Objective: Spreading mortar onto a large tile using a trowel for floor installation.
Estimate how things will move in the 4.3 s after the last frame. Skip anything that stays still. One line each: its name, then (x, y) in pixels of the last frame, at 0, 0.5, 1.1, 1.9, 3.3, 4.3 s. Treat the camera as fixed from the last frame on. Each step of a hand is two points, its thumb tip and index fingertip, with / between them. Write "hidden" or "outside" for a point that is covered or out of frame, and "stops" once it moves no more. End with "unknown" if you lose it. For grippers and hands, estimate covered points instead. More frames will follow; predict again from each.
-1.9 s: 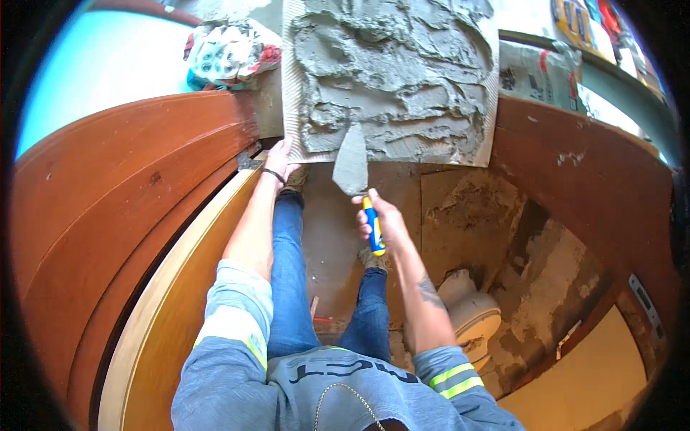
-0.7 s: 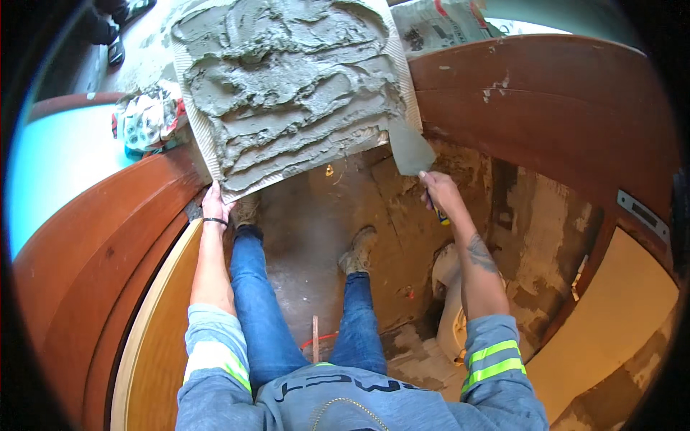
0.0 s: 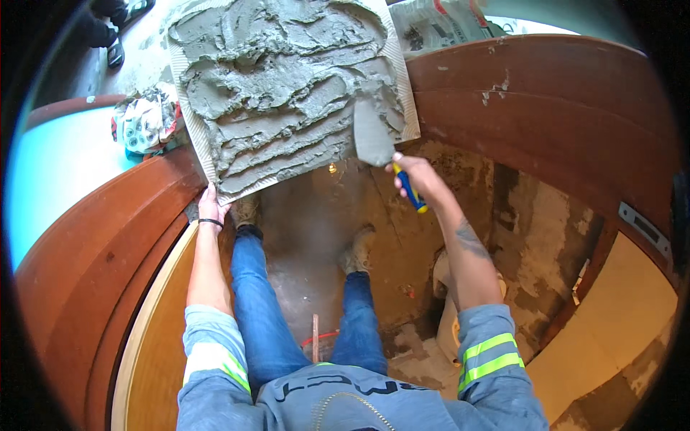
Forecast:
trowel with blue and yellow handle: (385, 154) (410, 147) (401, 159) (257, 159) (293, 38) (162, 191)
large square tile covered with mortar: (291, 86) (281, 82) (276, 87) (251, 84) (232, 63) (200, 96)
left hand: (210, 179)/(219, 177) (200, 179)/(209, 176) (196, 184)/(205, 181) (181, 191)/(189, 189) (172, 180)/(181, 177) (165, 203)/(167, 193)
right hand: (398, 153)/(392, 170) (415, 158)/(421, 166) (409, 153)/(408, 171) (270, 169)/(290, 167) (290, 35)/(302, 49) (163, 196)/(181, 204)

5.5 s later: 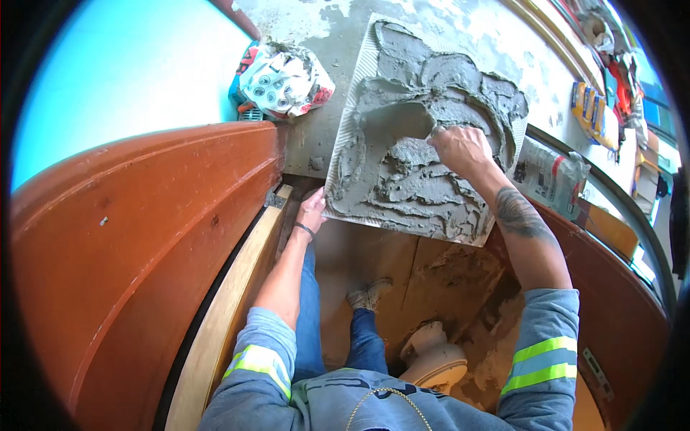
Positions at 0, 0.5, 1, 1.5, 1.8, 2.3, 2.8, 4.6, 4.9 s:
trowel with blue and yellow handle: (412, 123) (385, 178) (416, 102) (409, 163) (414, 106) (412, 41) (434, 59) (430, 164) (487, 153)
large square tile covered with mortar: (426, 137) (422, 132) (425, 134) (426, 128) (426, 126) (420, 123) (429, 121) (442, 126) (454, 135)
left hand: (325, 194)/(327, 180) (320, 195)/(321, 182) (323, 198)/(327, 183) (322, 196)/(326, 181) (322, 195)/(323, 182) (319, 193)/(320, 180) (323, 189)/(325, 176) (329, 190)/(332, 177) (342, 189)/(345, 176)
right hand: (433, 137)/(444, 138) (395, 180)/(395, 194) (439, 114)/(452, 121) (426, 162)/(418, 180) (441, 121)/(452, 127) (430, 53)/(439, 58) (449, 77)/(457, 84) (447, 171)/(451, 181) (489, 159)/(487, 171)

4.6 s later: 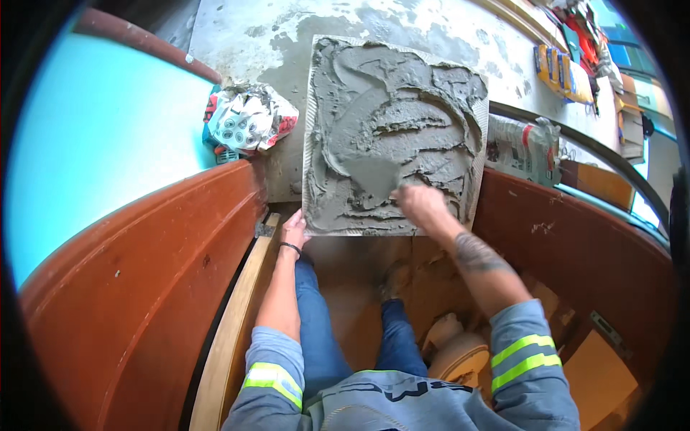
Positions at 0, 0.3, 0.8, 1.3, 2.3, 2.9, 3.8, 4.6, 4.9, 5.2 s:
trowel with blue and yellow handle: (379, 179) (438, 153) (423, 218) (414, 208) (501, 247) (488, 254) (497, 245) (498, 235) (498, 242) (504, 240)
large square tile covered with mortar: (395, 136) (409, 141) (415, 152) (421, 150) (433, 158) (437, 164) (434, 158) (435, 154) stops
left hand: (303, 218)/(304, 205) (314, 214)/(316, 202) (324, 217)/(325, 205) (336, 217)/(336, 205) (357, 221)/(356, 210) (367, 218)/(367, 208) (362, 214)/(361, 204) (352, 213)/(352, 203) stops
right hand: (396, 182)/(404, 189) (441, 158)/(443, 170) (434, 232)/(441, 238) (420, 226)/(421, 232) (501, 251)/(498, 258) (493, 257)/(482, 263) (500, 261)/(495, 267) (503, 251)/(498, 256) (502, 243)/(493, 252) (501, 247)/(495, 259)

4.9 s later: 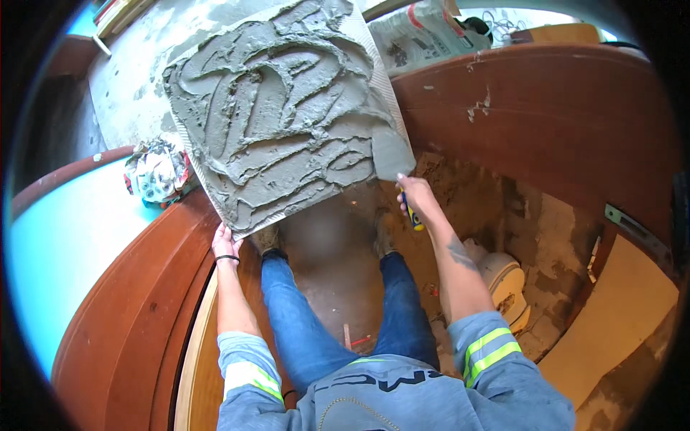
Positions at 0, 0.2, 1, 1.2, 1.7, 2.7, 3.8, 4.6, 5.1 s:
trowel with blue and yellow handle: (397, 172) (410, 164) (331, 138) (380, 109) (343, 133) (321, 69) (275, 55) (217, 95) (203, 69)
large square tile covered with mortar: (285, 114) (286, 111) (262, 121) (276, 114) (254, 119) (260, 112) (246, 115) (231, 123) (233, 118)
left hand: (227, 224)/(226, 215) (227, 224)/(227, 215) (212, 230)/(213, 222) (219, 223)/(220, 214) (205, 232)/(206, 223) (208, 224)/(209, 216) (202, 225)/(202, 215) (192, 235)/(192, 227) (196, 227)/(198, 218)
right hand: (401, 172)/(400, 187) (408, 175)/(412, 193) (346, 153)/(365, 159) (382, 115)/(396, 133) (355, 127)/(338, 148) (319, 65)/(326, 82) (279, 47)/(265, 60) (217, 85)/(227, 102) (202, 70)/(218, 71)

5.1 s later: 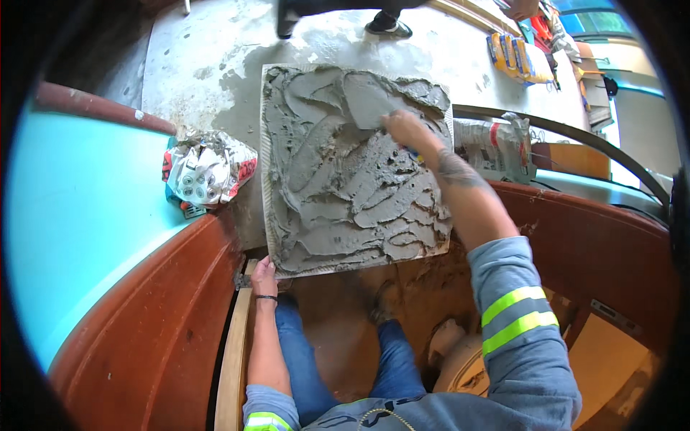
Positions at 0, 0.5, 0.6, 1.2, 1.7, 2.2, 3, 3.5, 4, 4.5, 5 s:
trowel with blue and yellow handle: (377, 113) (429, 134) (380, 142) (300, 149) (350, 170) (324, 225) (290, 219) (379, 206) (437, 193) (443, 157) (441, 161)
large square tile covered with mortar: (356, 168) (352, 168) (345, 169) (320, 177) (334, 173) (338, 178) (329, 186) (347, 179) (366, 179) stops
left hand: (271, 261)/(273, 252) (265, 264)/(265, 255) (261, 267)/(261, 258) (247, 274)/(245, 266) (253, 272)/(253, 263) (258, 277)/(257, 269) (255, 279)/(254, 270) (263, 273)/(264, 264) (280, 271)/(278, 262) (282, 264)/(283, 254) (281, 265)/(281, 255)
right hand: (382, 115)/(388, 124) (437, 128)/(425, 141) (388, 132)/(377, 146) (305, 145)/(316, 163) (357, 165)/(356, 184) (332, 224)/(338, 239) (298, 218)/(304, 233) (391, 220)/(402, 219) (447, 203)/(453, 209) (460, 175)/(458, 176) (449, 163)/(450, 175)

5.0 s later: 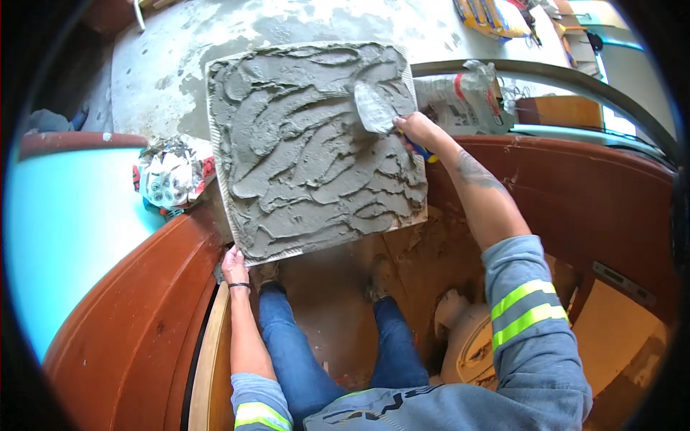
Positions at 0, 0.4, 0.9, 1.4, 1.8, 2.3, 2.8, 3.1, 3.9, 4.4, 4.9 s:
trowel with blue and yellow handle: (387, 119) (426, 116) (424, 102) (407, 81) (420, 82) (427, 83) (342, 88) (301, 107) (225, 136) (196, 144) (213, 184)
large square tile covered with mortar: (316, 147) (326, 147) (327, 148) (326, 145) (326, 142) (327, 146) (307, 145) (290, 145) (274, 154) (267, 156) (265, 162)
left hand: (239, 249)/(240, 240) (244, 249)/(245, 240) (247, 248)/(247, 239) (246, 243)/(246, 235) (249, 241)/(248, 231) (251, 242)/(250, 233) (231, 253)/(230, 244) (222, 255)/(221, 246) (215, 262)/(214, 253) stops
right hand: (395, 119)/(401, 133) (432, 115)/(433, 130) (442, 118)/(449, 121) (422, 94)/(430, 98) (426, 85)/(431, 94) (432, 83)/(440, 94) (346, 80)/(342, 93) (310, 108)/(316, 124) (228, 127)/(223, 142) (201, 138)/(209, 149) (216, 180)/(229, 191)

